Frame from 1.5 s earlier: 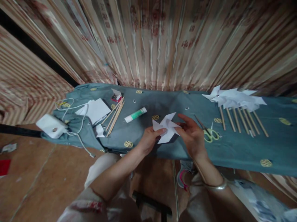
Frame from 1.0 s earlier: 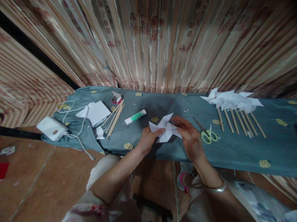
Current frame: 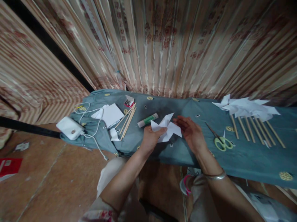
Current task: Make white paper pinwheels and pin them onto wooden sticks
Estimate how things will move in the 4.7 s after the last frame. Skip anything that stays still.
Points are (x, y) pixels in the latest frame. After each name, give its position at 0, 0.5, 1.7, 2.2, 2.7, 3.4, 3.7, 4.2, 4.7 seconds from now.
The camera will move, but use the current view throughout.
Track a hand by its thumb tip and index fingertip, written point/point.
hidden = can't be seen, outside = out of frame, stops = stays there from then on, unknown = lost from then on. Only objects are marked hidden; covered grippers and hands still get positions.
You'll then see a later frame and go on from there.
white paper pinwheel: (166, 128) (152, 142) (134, 134) (136, 135) (138, 135) (143, 134) (147, 132) (149, 131) (150, 131)
metal thumbtack: hidden hidden hidden hidden hidden (159, 109) (175, 129) (177, 133) (177, 133)
left hand: (170, 129)/(166, 128) (154, 140)/(153, 139) (135, 135)/(133, 130) (136, 137)/(135, 128) (139, 135)/(137, 127) (143, 135)/(142, 131) (147, 133)/(146, 131) (151, 131)/(148, 127) (152, 131)/(150, 127)
right hand: (188, 117)/(179, 118) (159, 119)/(157, 119) (120, 92)/(121, 94) unknown

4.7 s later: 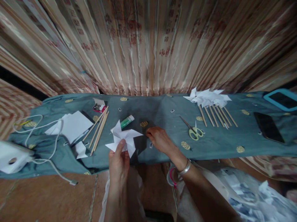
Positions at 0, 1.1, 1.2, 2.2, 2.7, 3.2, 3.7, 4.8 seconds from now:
white paper pinwheel: (123, 138) (123, 139) (123, 139) (132, 139) (132, 139) (133, 139) (134, 138) (143, 138)
metal thumbtack: (147, 138) (147, 138) (147, 138) hidden hidden hidden hidden (152, 143)
left hand: (125, 139)/(122, 134) (125, 139)/(121, 135) (125, 138)/(121, 135) (135, 139)/(130, 139) (135, 140)/(130, 139) (137, 139)/(131, 140) (137, 138)/(132, 138) (145, 140)/(141, 142)
right hand: (148, 134)/(145, 137) (151, 138)/(146, 139) (151, 137)/(146, 137) (149, 141)/(146, 143) (149, 141)/(146, 144) (149, 141)/(147, 144) (151, 140)/(148, 143) (148, 144)/(149, 143)

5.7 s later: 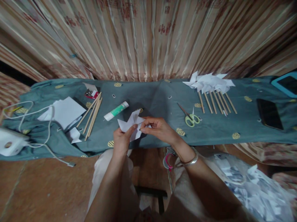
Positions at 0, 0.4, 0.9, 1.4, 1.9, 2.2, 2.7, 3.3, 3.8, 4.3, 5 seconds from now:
white paper pinwheel: (134, 125) (133, 124) (131, 123) (130, 123) (129, 123) (128, 121) (142, 109) (144, 112) (145, 114) stops
metal thumbtack: (140, 129) (140, 128) (142, 127) (145, 125) (144, 122) (147, 119) (164, 109) (149, 118) stops
left hand: (137, 125)/(134, 126) (136, 125)/(132, 124) (135, 124)/(131, 124) (134, 124)/(130, 123) (133, 124)/(129, 123) (134, 123)/(129, 120) (145, 110)/(141, 109) (146, 115)/(145, 114) (148, 117)/(147, 117) stops
right hand: (140, 131)/(141, 131) (140, 130)/(141, 129) (142, 128)/(142, 128) (144, 126)/(144, 126) (144, 124)/(146, 123) (147, 120)/(148, 119) (164, 111)/(166, 111) (150, 119)/(150, 120) stops

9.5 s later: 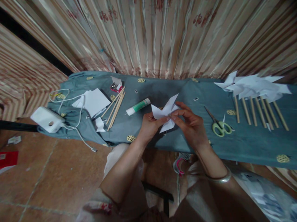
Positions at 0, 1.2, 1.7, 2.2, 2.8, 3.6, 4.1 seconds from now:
right hand: (171, 117)/(172, 116) (173, 118)/(173, 119) (174, 117)/(174, 118) (178, 114)/(179, 113) (175, 115)/(176, 113) (173, 116)/(175, 114) (173, 117)/(175, 115)

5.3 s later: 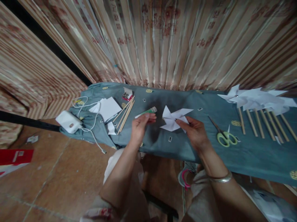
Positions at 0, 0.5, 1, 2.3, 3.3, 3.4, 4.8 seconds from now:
white paper pinwheel: (175, 120) (176, 119) (177, 119) (190, 130) (174, 145) (173, 143) (171, 143)
metal thumbtack: (175, 120) (176, 120) (177, 120) (191, 130) hidden hidden hidden
wooden stick: (127, 116) (127, 112) (127, 114) (156, 145) (172, 154) (172, 154) (173, 159)
left hand: (150, 113)/(153, 116) (129, 115)/(129, 111) (128, 115)/(128, 113) (156, 147)/(154, 149) (168, 156)/(171, 164) (169, 157)/(171, 165) (167, 158)/(173, 166)
right hand: (175, 121)/(175, 119) (177, 120)/(177, 118) (177, 121)/(176, 119) (191, 132)/(189, 129) (182, 146)/(177, 144) (183, 146)/(176, 142) (182, 148)/(174, 140)

